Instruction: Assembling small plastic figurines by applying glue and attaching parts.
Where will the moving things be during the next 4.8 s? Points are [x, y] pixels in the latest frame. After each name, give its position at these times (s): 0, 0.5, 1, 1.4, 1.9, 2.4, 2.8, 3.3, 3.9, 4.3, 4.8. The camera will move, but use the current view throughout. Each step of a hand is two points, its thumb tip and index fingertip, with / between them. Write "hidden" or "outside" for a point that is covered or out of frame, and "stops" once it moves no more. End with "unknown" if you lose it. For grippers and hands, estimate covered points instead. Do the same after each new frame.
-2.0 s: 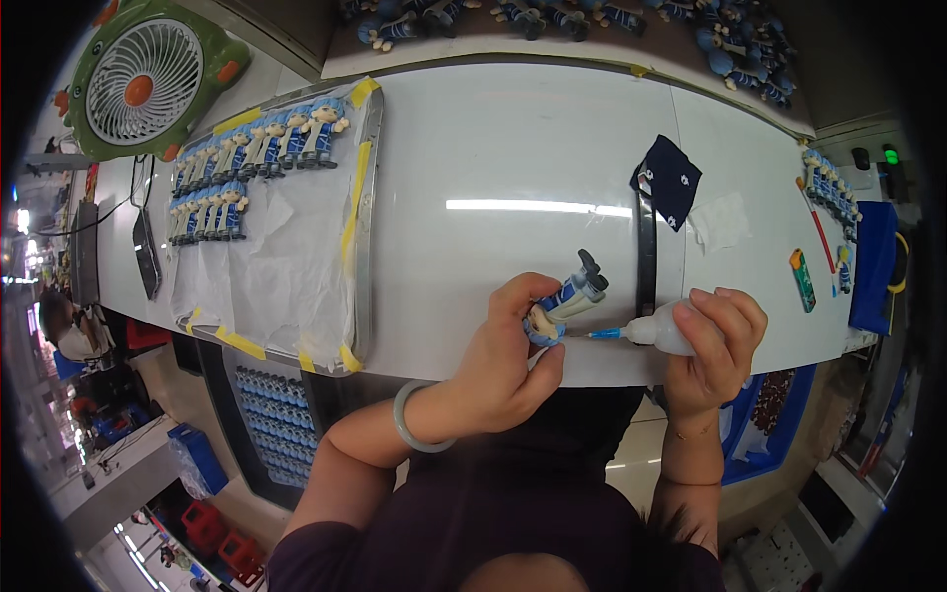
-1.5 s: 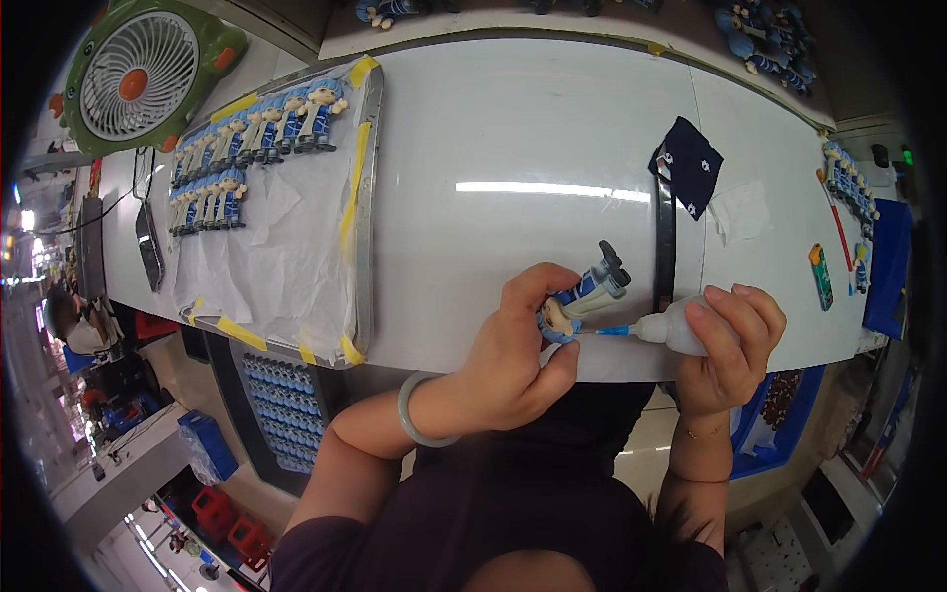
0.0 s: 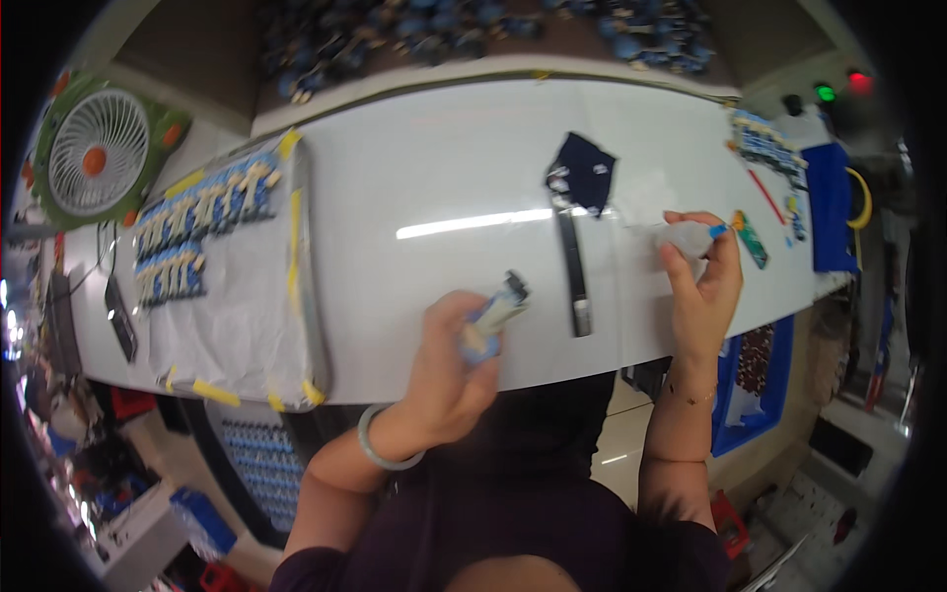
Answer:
blue-haired plastic figurine: [493, 318] [490, 331] [494, 325] [493, 329] [495, 327] [493, 328] [490, 328] [505, 329] [401, 424] [185, 274] [189, 274]
glue bottle with blue nozzle: [688, 238] [716, 193] stops
green lighter: [750, 240] [750, 237] [781, 209] [769, 192] [771, 189] [768, 187] [772, 188] [766, 230] stops
left hand: [491, 363]/[477, 302] [480, 365]/[472, 314] [484, 361]/[477, 307] [485, 361]/[478, 309] [487, 359]/[481, 308] [485, 359]/[481, 309] [485, 356]/[476, 310] [490, 360]/[485, 312] [410, 428]/[410, 373] [197, 266]/[185, 241] [219, 289]/[199, 244]
right hand: [666, 248]/[688, 223] [736, 254]/[761, 220] [778, 200]/[768, 210] [783, 184]/[764, 196] [786, 180]/[767, 196] [785, 182]/[769, 203] [787, 188]/[770, 196] [755, 252]/[775, 227] [468, 457]/[450, 454] [482, 363]/[469, 333] [474, 356]/[461, 337]

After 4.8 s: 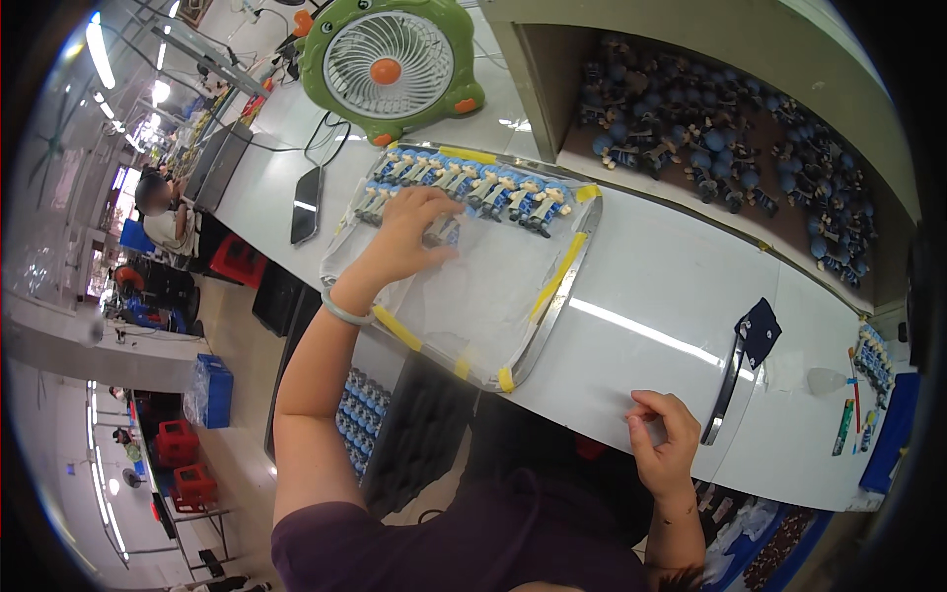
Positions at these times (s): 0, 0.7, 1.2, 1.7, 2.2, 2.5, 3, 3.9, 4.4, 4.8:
left hand: [450, 257]/[457, 213] [531, 371]/[522, 343] [649, 69]/[656, 55] [682, 99]/[689, 85] [707, 145]/[712, 128] [728, 132]/[728, 109] [673, 537]/[688, 523] unknown
right hand: [633, 419]/[636, 401] [613, 435]/[615, 418] [601, 444]/[604, 429] [598, 453]/[600, 435] [600, 446]/[601, 432] [600, 442]/[600, 428] [609, 445]/[612, 428] [625, 419]/[628, 398] [671, 514]/[674, 522] [685, 469]/[674, 464]

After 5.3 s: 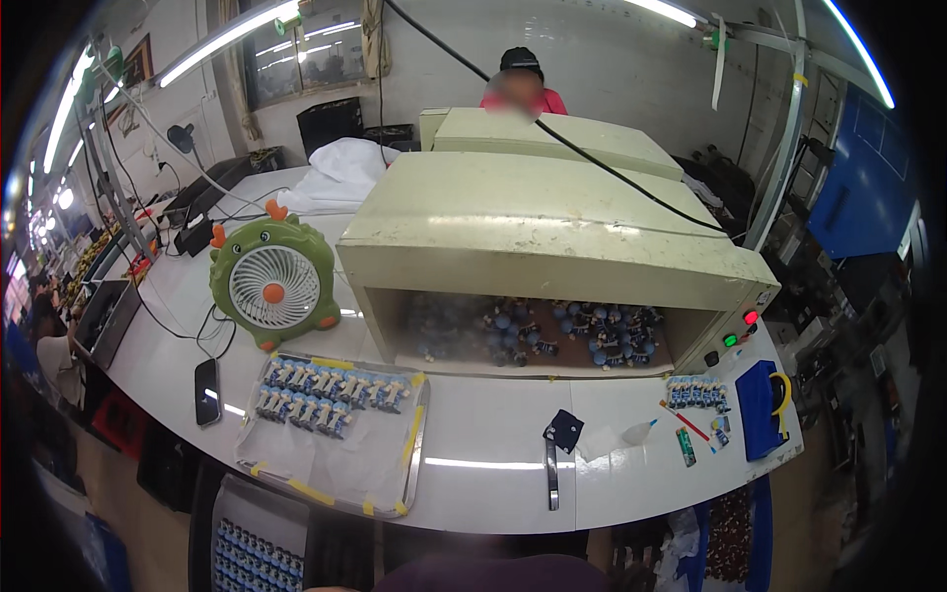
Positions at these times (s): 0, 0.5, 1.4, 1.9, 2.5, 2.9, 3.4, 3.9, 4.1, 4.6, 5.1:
right hand: [559, 541]/[554, 543] [550, 543]/[546, 544] [557, 552]/[556, 552] [558, 554]/[559, 554] outside [563, 587]/[565, 585] [562, 591]/[565, 588] [574, 587]/[573, 587] stops

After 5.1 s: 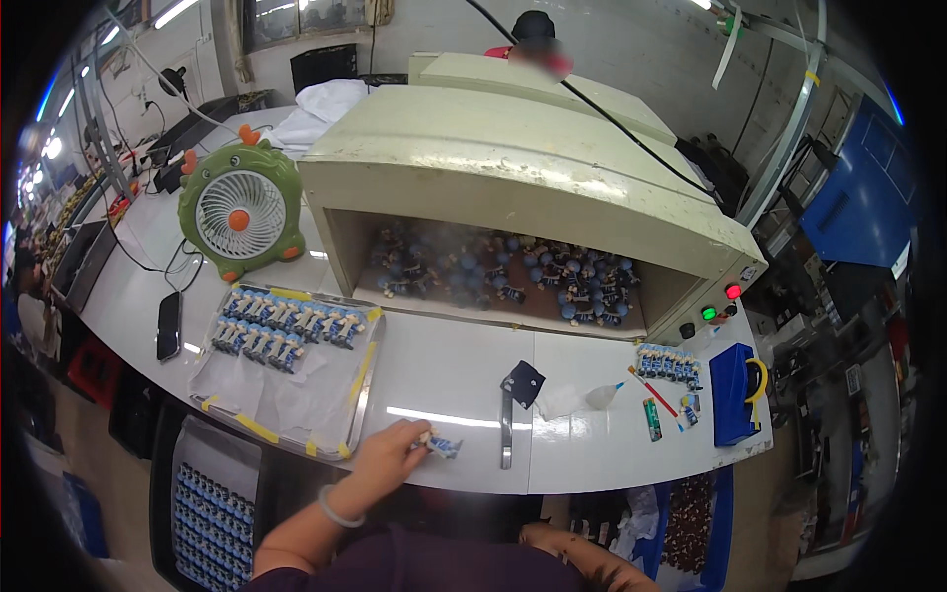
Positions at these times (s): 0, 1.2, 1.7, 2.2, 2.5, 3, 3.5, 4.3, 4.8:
blue-haired plastic figurine: [440, 444] [449, 466] [450, 469] [452, 473] [452, 473] [454, 474] [453, 469] stops
flat black metal strip tool: [506, 426] [506, 426] [506, 426] [506, 426] [506, 426] [506, 426] [506, 426] [506, 426] [477, 410]
left hand: [424, 451]/[427, 431] [442, 469]/[445, 449] [440, 468]/[443, 449] [440, 471]/[447, 454] [440, 474]/[448, 457] [442, 473]/[449, 457] [441, 472]/[447, 455] [433, 460]/[442, 444] [437, 465]/[445, 447]
right hand: [520, 556]/[523, 552] [523, 567]/[533, 565] [526, 586]/[535, 580] [525, 567]/[530, 563] [522, 566]/[528, 561] [521, 566]/[530, 563] [522, 570]/[531, 566] [496, 539]/[503, 534] [482, 436]/[489, 403]

